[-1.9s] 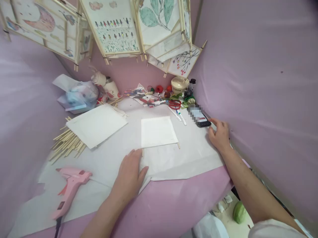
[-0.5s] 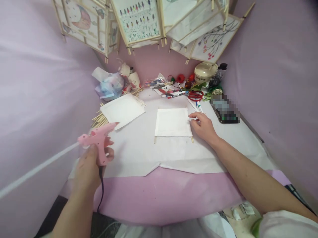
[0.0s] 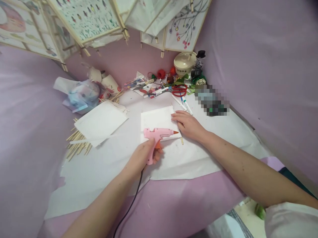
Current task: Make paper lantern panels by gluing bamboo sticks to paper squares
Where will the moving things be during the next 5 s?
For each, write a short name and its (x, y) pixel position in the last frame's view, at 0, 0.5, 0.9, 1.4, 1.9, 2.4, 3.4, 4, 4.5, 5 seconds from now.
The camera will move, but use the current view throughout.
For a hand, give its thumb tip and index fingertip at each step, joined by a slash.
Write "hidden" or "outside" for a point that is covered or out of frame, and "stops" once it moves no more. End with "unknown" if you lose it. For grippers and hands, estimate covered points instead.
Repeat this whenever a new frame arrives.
pink hot glue gun: (157, 136) (161, 135) (161, 135) (162, 136) (159, 138) (151, 140) (138, 143) (133, 145) (123, 148) (122, 149)
left hand: (156, 135)/(162, 149) (161, 136)/(164, 150) (162, 137)/(164, 151) (162, 138)/(163, 153) (160, 140)/(160, 154) (152, 142)/(155, 155) (139, 146)/(141, 160) (134, 149)/(135, 162) (125, 151)/(128, 165) (123, 152)/(125, 165)

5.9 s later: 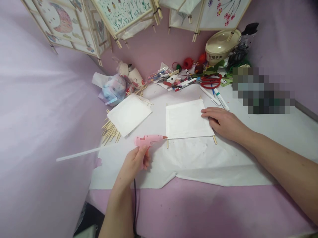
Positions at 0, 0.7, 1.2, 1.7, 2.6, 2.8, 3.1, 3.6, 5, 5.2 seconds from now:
pink hot glue gun: (147, 142) (148, 141) (150, 142) (143, 141) (111, 158) stops
white paper panel with bamboo frame: (188, 120) (188, 120) (188, 120) (188, 120) (188, 120) (188, 120) (188, 120) (189, 123) (178, 124) (178, 124)
left hand: (147, 145)/(148, 158) (148, 144)/(149, 157) (151, 146)/(153, 155) (146, 146)/(150, 151) (118, 159)/(109, 157) (130, 150)/(124, 142) (163, 126)/(160, 120) (171, 123)/(169, 124) (165, 131)/(161, 134) (164, 134)/(160, 139)
right hand: (210, 119)/(199, 117) (211, 119)/(200, 117) (211, 119)/(200, 117) (210, 119)/(200, 117) (210, 120)/(200, 118) (212, 119)/(202, 114) (217, 116)/(207, 110) (218, 116)/(206, 107) (186, 157)/(178, 144) (185, 158)/(178, 144)

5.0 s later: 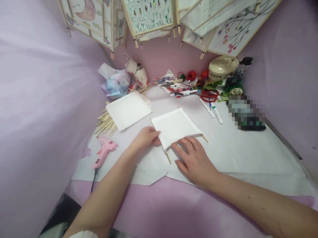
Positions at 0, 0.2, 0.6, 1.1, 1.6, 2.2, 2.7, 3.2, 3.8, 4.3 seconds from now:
left hand: (162, 132)/(158, 134) (161, 135)/(156, 138) (163, 141)/(163, 142) (161, 142)/(163, 144) (168, 149)/(163, 143) (168, 147)/(164, 143) stops
right hand: (179, 159)/(173, 145) (177, 159)/(173, 145) (177, 160)/(172, 148) (173, 163)/(167, 150) (171, 160)/(167, 148) (173, 156)/(168, 145) (180, 156)/(174, 147) (176, 157)/(172, 145) (180, 157)/(176, 144) (191, 149)/(189, 137)

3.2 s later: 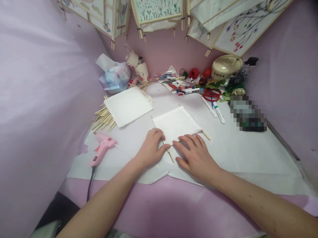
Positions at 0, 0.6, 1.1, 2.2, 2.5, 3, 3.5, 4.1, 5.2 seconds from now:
white paper panel with bamboo frame: (176, 126) (175, 126) (175, 125) (175, 126) (175, 126) (176, 125) (176, 126) (175, 126) (203, 86)
left hand: (168, 145)/(166, 141) (168, 144)/(166, 141) (168, 144)/(165, 141) (168, 144)/(166, 141) (168, 144)/(166, 141) (166, 143)/(167, 141) (165, 144)/(166, 141) (165, 143)/(166, 141) (157, 138)/(159, 135)
right hand: (178, 156)/(174, 143) (182, 156)/(178, 143) (193, 148)/(191, 136) (203, 136)/(196, 128) (197, 140)/(191, 130) (184, 149)/(179, 140) (180, 152)/(176, 140) (196, 138)/(193, 130) (220, 107)/(225, 98)

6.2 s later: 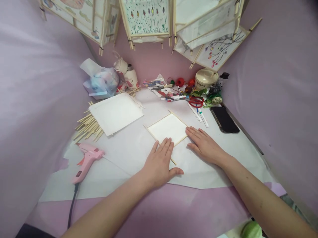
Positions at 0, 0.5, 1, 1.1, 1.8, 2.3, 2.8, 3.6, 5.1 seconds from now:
left hand: (185, 172)/(175, 144) (185, 173)/(175, 144) (184, 172)/(175, 142) (181, 168)/(172, 142) (173, 172)/(169, 152) (172, 171)/(167, 152) (172, 171)/(167, 152) (171, 170)/(167, 150) (174, 171)/(165, 149)
right hand: (188, 145)/(184, 131) (184, 144)/(181, 138) (181, 140)/(177, 140) (180, 135)/(179, 134) (168, 145)/(171, 135) (174, 141)/(176, 129) (183, 135)/(184, 123) (200, 135)/(189, 132) (160, 138)/(152, 135)

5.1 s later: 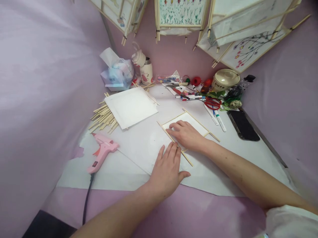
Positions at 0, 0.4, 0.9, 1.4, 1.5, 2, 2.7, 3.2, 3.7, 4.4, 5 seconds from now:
white paper panel with bamboo frame: (185, 130) (185, 129) (185, 130) (183, 132) (182, 131) (185, 132) (186, 133) (184, 133) (185, 135) (186, 124) (186, 118)
left hand: (190, 171)/(180, 148) (190, 171)/(181, 148) (188, 171)/(182, 151) (186, 146)/(171, 129) (188, 146)/(170, 129) (181, 152)/(171, 128) (178, 152)/(170, 123) (191, 145)/(180, 127) (182, 144)/(168, 131) (174, 141)/(173, 135) (170, 140)/(171, 137)
right hand: (175, 137)/(167, 132) (188, 146)/(177, 145) (214, 130)/(210, 123) (188, 146)/(197, 119) (187, 149)/(195, 120) (204, 146)/(199, 122) (206, 144)/(200, 122) (191, 139)/(191, 124) unknown

